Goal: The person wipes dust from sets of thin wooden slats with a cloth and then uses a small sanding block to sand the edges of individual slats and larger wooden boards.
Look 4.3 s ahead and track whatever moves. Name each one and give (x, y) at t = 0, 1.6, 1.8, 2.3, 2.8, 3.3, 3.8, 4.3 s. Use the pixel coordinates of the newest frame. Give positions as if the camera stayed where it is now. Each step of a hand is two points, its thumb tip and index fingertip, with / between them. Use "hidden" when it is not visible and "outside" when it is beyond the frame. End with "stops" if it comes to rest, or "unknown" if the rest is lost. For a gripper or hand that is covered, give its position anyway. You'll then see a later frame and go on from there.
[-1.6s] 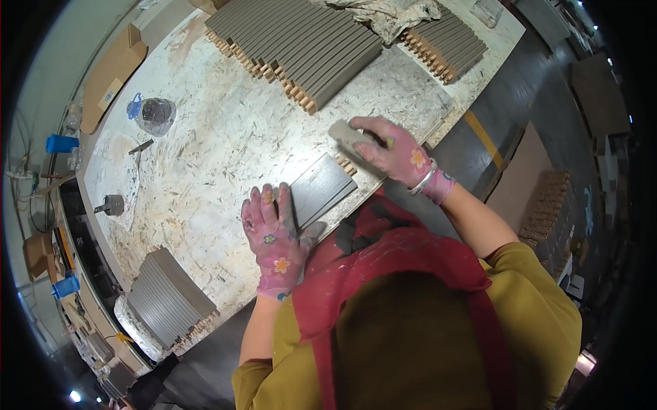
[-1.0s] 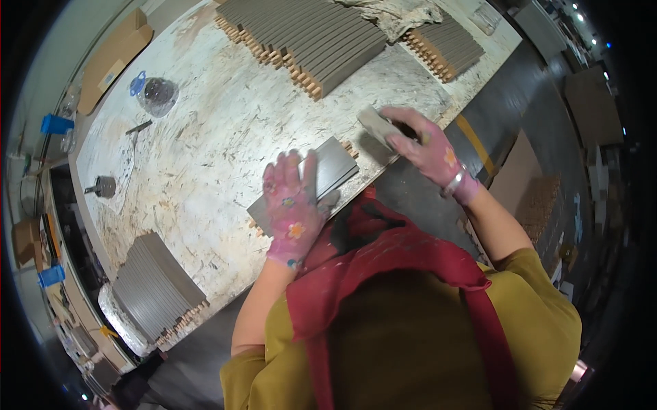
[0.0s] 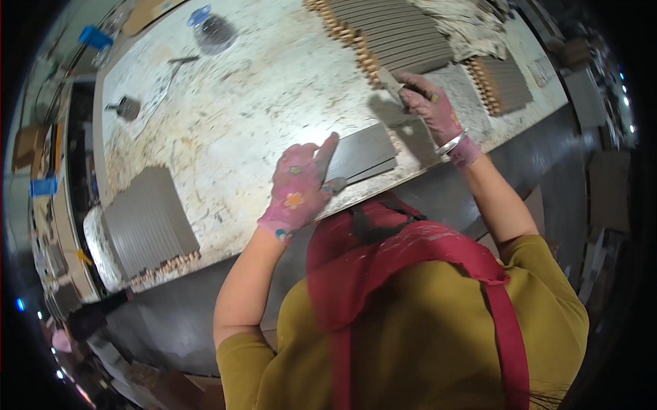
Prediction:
small grey sanding block: (394, 88) (284, 190) (319, 101) (414, 115) (444, 89) (443, 81) (441, 89) (495, 114)
small stack of grey wooden slats: (347, 161) (302, 199) (305, 184) (358, 164) (382, 163) stops
grey wooden slat with dowels: hidden hidden hidden hidden (412, 71) (409, 85) (411, 105) (397, 108)
left hand: (339, 183)/(333, 138) (368, 182)/(360, 154) (366, 183)/(365, 143) (363, 188)/(369, 140) (375, 153)/(376, 102) (384, 115)/(390, 83) (409, 124)/(416, 93) (393, 131)/(404, 91)
right hand: (397, 95)/(392, 80) (312, 186)/(298, 176) (334, 113)/(324, 90) (424, 120)/(419, 110) (459, 91)/(455, 83) (461, 84)/(441, 75) (442, 97)/(444, 84) (487, 117)/(486, 101)

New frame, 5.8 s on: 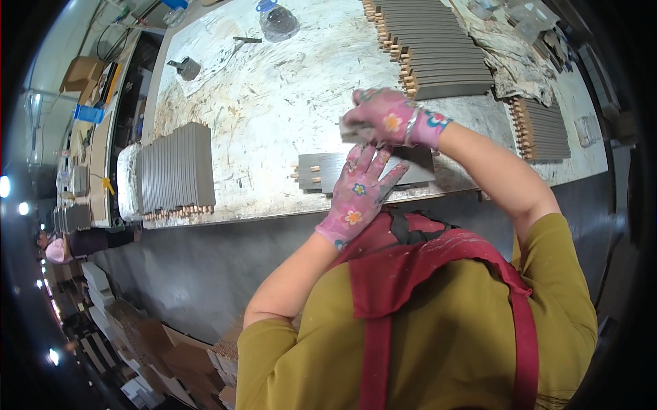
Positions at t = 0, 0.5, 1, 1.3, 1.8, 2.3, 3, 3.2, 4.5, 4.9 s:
small grey sanding block: (355, 129) (451, 112) (402, 124) (428, 155) (298, 165) (340, 92) (399, 176) (451, 159) (316, 137) (445, 123)
grey wooden slat with dowels: (359, 169) (361, 144) (360, 154) (360, 153) (326, 179) (338, 165) (353, 164) (364, 162) (329, 165) (355, 160)
left hand: (383, 186)/(404, 165) (348, 156)/(344, 146) (369, 174)/(352, 125) (372, 176)/(369, 133) (380, 175)/(381, 163) (383, 173)/(381, 141) (345, 159)/(358, 138) (350, 183)/(362, 141) (363, 191)/(377, 178) (314, 148)/(315, 120)
right hand: (359, 135)/(347, 121) (456, 122)/(453, 105) (401, 142)/(409, 119) (429, 168)/(432, 143) (320, 158)/(308, 155) (357, 109)/(347, 85) (412, 191)/(401, 171) (454, 182)/(455, 155) (324, 147)/(316, 126) (448, 135)/(447, 121)

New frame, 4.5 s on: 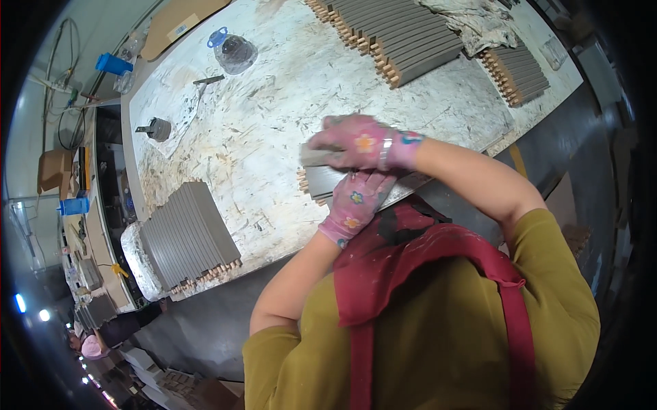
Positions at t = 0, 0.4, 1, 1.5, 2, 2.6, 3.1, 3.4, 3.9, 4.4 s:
small grey sanding block: (319, 156) (435, 99) (402, 113) (424, 106) (479, 95) (484, 110) (488, 94) (357, 139) (322, 201) (360, 92)
grey wooden slat with dowels: (339, 177) (365, 165) (373, 173) (371, 179) stops
grey wooden slat with dowels: hidden (427, 65) (427, 65) (427, 65) (435, 84) (430, 89) (395, 146) (358, 181) (342, 201) (376, 171)
left hand: (380, 191)/(390, 174) (321, 166)/(312, 139) (342, 211)/(347, 166) (359, 180)/(349, 130) (411, 115)/(413, 77) (412, 110)/(410, 78) (361, 193)/(364, 147) (401, 179)/(389, 146) (403, 176)/(386, 151) (401, 178)/(401, 143)
right hand: (331, 163)/(315, 144) (442, 110)/(435, 97) (413, 114)/(409, 107) (437, 108)/(428, 101) (489, 96)/(481, 92) (486, 114)/(485, 101) (493, 102)/(488, 88) (380, 146)/(356, 128) (341, 186)/(316, 192) (371, 101)/(353, 82)

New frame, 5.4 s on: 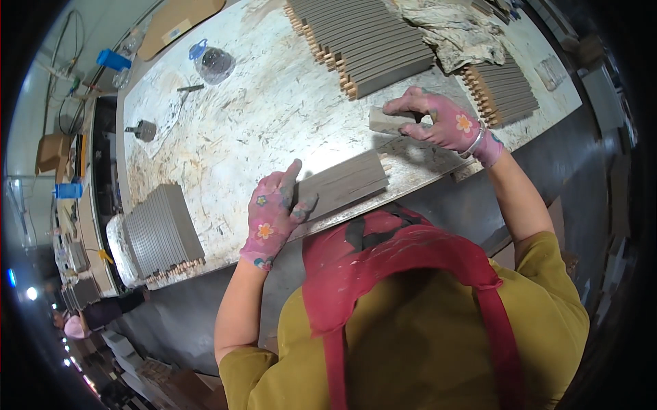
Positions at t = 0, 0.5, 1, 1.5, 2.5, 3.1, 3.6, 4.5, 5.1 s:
small grey sanding block: (390, 122) (397, 110) (380, 135) (404, 194) (278, 216) (328, 132) (401, 133) (379, 124) (363, 146)
grey wooden slat with dowels: (334, 187) (317, 177) (330, 186) (327, 187) (286, 207) (291, 204) (327, 176) (338, 186) (324, 184)
left hand: (298, 204)/(297, 165) (280, 203)/(278, 184) (332, 213)/(322, 171) (325, 198)/(315, 163) (325, 182)/(345, 151) (347, 188)/(352, 160) (347, 173)/(337, 134) (332, 210)/(329, 154) (310, 214)/(310, 162)
right hand: (405, 130)/(390, 109) (407, 120)/(397, 100) (391, 150)/(382, 127) (412, 211)/(405, 183) (307, 222)/(288, 208) (342, 144)/(330, 121) (406, 144)/(409, 122) (390, 130)/(379, 122) (374, 146)/(358, 142)

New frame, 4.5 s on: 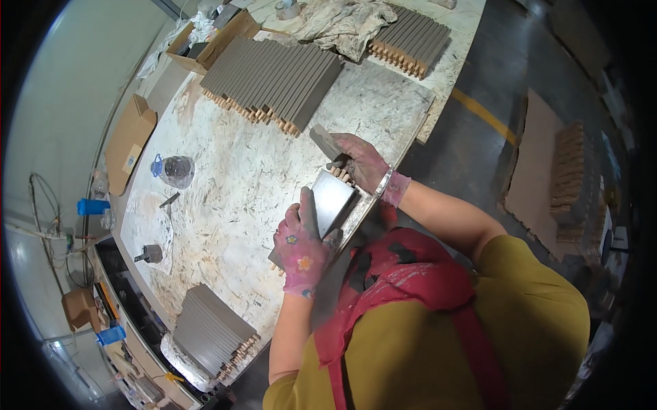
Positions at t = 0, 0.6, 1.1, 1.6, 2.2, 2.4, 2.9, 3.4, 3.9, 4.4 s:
small grey sanding block: (326, 142) (325, 168) (282, 219) (367, 116) (336, 60) (345, 68) (354, 97) (365, 100) (295, 152) (370, 70)
small stack of grey wooden slats: (337, 217) (327, 223) (276, 269) (261, 287) stops
grey wooden slat with dowels: (319, 212) (309, 218) (257, 275) (249, 278) stops
grey wooden slat with dowels: (319, 96) (319, 96) (319, 96) (319, 96) (316, 95) (320, 107) (349, 131) (339, 146) (333, 158) (334, 134)
left hand: (334, 235)/(301, 192) (319, 249)/(291, 208) (291, 273)/(253, 240) (330, 183)/(286, 156) (316, 139)/(287, 134) (307, 148)/(294, 148) (357, 150)/(331, 128) (384, 151)/(362, 125) (390, 151)/(365, 126) (325, 169)/(313, 143)
right hand: (336, 141)/(326, 140) (332, 163)/(320, 168) (289, 209)/(286, 215) (377, 127)/(367, 121) (343, 58)/(336, 58) (355, 67)/(347, 70) (360, 105)/(351, 87) (376, 108)/(358, 95) (310, 146)/(290, 150) (375, 73)/(365, 67)

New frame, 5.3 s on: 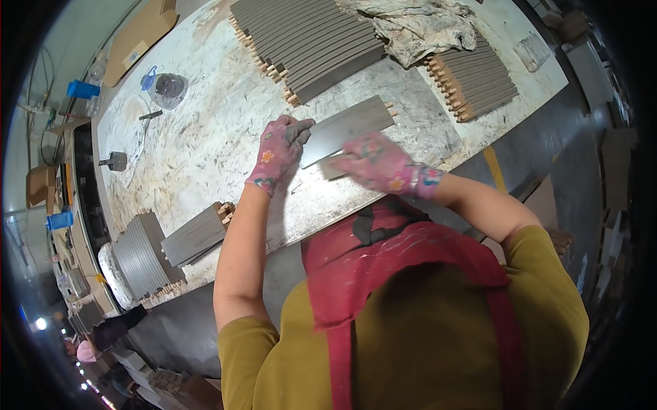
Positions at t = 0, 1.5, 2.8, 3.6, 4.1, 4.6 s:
small grey sanding block: (337, 166) (406, 146) (346, 127) (273, 118) (181, 200) (184, 205)
grey wooden slat with dowels: (341, 129) (336, 139) (324, 158) (273, 193) (234, 207) (234, 207)
left hand: (309, 132)/(311, 123) (334, 163)/(337, 132) (348, 177)/(323, 144) (298, 207)/(292, 186) (184, 253)/(174, 229) (196, 250)/(185, 226)
right hand: (346, 176)/(327, 166) (408, 145)/(407, 126) (349, 115)/(343, 100) (279, 121)/(282, 104) (186, 209)/(184, 185) (186, 214)/(187, 190)

